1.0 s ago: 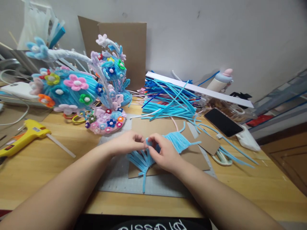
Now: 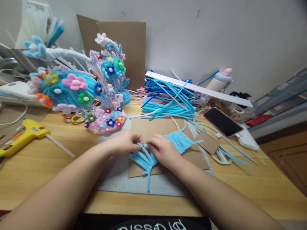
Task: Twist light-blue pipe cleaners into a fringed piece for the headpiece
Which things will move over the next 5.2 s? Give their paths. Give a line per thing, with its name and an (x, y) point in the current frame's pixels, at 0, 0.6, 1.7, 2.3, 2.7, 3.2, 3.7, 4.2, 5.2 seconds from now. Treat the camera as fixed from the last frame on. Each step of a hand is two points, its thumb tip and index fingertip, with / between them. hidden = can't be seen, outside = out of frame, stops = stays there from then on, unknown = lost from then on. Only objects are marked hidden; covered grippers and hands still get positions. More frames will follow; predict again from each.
left hand: (143, 149)/(143, 147) (146, 147)/(142, 152) (146, 144)/(143, 145) (143, 150)/(144, 149) (148, 146)/(143, 151) (148, 145)/(144, 147) (140, 146)/(143, 147) (145, 144)/(144, 145) (145, 149)/(144, 149)

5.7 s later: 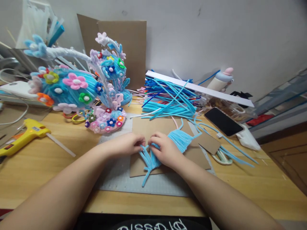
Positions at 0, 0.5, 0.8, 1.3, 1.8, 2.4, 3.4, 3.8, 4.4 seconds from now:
light-blue pipe cleaner fringed piece: (164, 149) (164, 149) (165, 149) (165, 149) (166, 150) (165, 149) (169, 159) (169, 169) (166, 168)
left hand: (143, 149)/(144, 149) (147, 147)/(146, 150) (148, 146)/(145, 149) (143, 148)/(144, 148) (147, 145)/(145, 145) (142, 148)/(139, 152) (152, 149)/(151, 154) (151, 147)/(147, 152) (147, 142)/(143, 147)
right hand: (152, 146)/(149, 146) (152, 146)/(151, 146) (150, 147)/(148, 144) (152, 145)/(150, 145) (151, 145)/(149, 145) (150, 150)/(147, 146) (160, 147)/(160, 148) (151, 149)/(153, 154) (149, 151)/(156, 156)

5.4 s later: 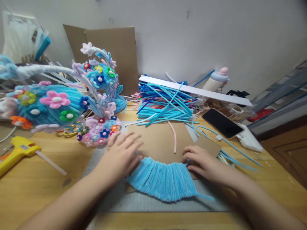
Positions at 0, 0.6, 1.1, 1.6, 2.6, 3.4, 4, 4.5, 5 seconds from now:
light-blue pipe cleaner fringed piece: (163, 180) (153, 139) (149, 150) (154, 146) (158, 180) (154, 176) (153, 172) (154, 173) (156, 174)
left hand: (141, 156)/(143, 146) (135, 160)/(128, 167) (159, 163)/(159, 168) (171, 185)/(174, 168) (163, 173)/(159, 173) (161, 182)/(158, 158) (150, 181)/(154, 175) (152, 179)/(153, 177) (158, 180)/(160, 177)
right hand: (188, 165)/(185, 164) (199, 146)/(199, 155) (161, 162)/(157, 170) (165, 151)/(165, 159) (169, 160)/(178, 171) (176, 151)/(170, 162) (173, 156)/(169, 161) (170, 157)/(162, 163) (169, 162)/(165, 167)

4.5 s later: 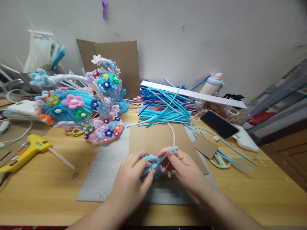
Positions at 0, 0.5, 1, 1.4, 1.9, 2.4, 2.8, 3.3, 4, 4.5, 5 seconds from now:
light-blue pipe cleaner fringed piece: (153, 164) (155, 165) (155, 165) (153, 166) (152, 169) (156, 170) (154, 169) (153, 169) (153, 173) (155, 179) (156, 179)
left hand: (151, 171)/(153, 168) (156, 171)/(158, 168) (152, 170)/(154, 172) (153, 170)/(153, 172) (155, 171)/(153, 161) (154, 167)/(156, 169) (158, 169)/(157, 167) (155, 169)/(156, 163) (155, 171)/(158, 171) (157, 177)/(156, 178) (164, 177)/(163, 176)
right hand: (167, 150)/(160, 156) (165, 155)/(162, 159) (168, 153)/(164, 159) (171, 146)/(170, 156) (170, 147)/(169, 157) (172, 144)/(172, 153) (171, 143)/(170, 144) (170, 151)/(166, 148) (163, 154)/(160, 168) (177, 152)/(179, 168) (180, 144)/(183, 159)

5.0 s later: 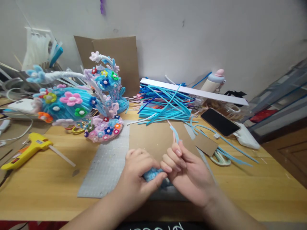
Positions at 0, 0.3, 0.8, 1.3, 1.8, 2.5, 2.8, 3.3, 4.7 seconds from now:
light-blue pipe cleaner fringed piece: (154, 176) (155, 179) (155, 167) (154, 175) (155, 182) (154, 168) (153, 168) (151, 167) (154, 172)
left hand: (163, 174)/(163, 173) (161, 176)/(159, 178) (158, 167)/(160, 169) (156, 173)/(156, 174) (158, 177)/(155, 180) (152, 160)/(155, 161) (148, 154)/(153, 159) unknown
right hand: (179, 142)/(182, 157) (170, 144)/(184, 163) (179, 141)/(190, 164) (175, 136)/(184, 156) (171, 143)/(185, 160) (172, 138)/(178, 154) (171, 136)/(177, 152) (172, 137)/(176, 152) (163, 173)/(154, 168)

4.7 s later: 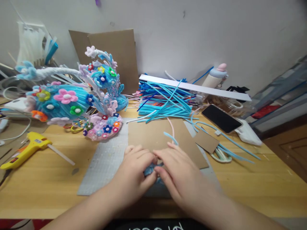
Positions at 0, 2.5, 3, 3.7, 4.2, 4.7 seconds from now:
light-blue pipe cleaner fringed piece: (153, 171) (149, 155) (149, 155) (150, 151) (149, 150) (145, 159)
left hand: (156, 169)/(156, 169) (151, 174)/(152, 172) (151, 171)/(154, 169) (148, 174)/(153, 175) (149, 173)/(151, 174) (155, 195)/(160, 178)
right hand: (162, 172)/(153, 168) (156, 165)/(155, 174) (158, 167)/(158, 172) (155, 164)/(157, 168) (154, 163)/(160, 169) (154, 159)/(159, 167)

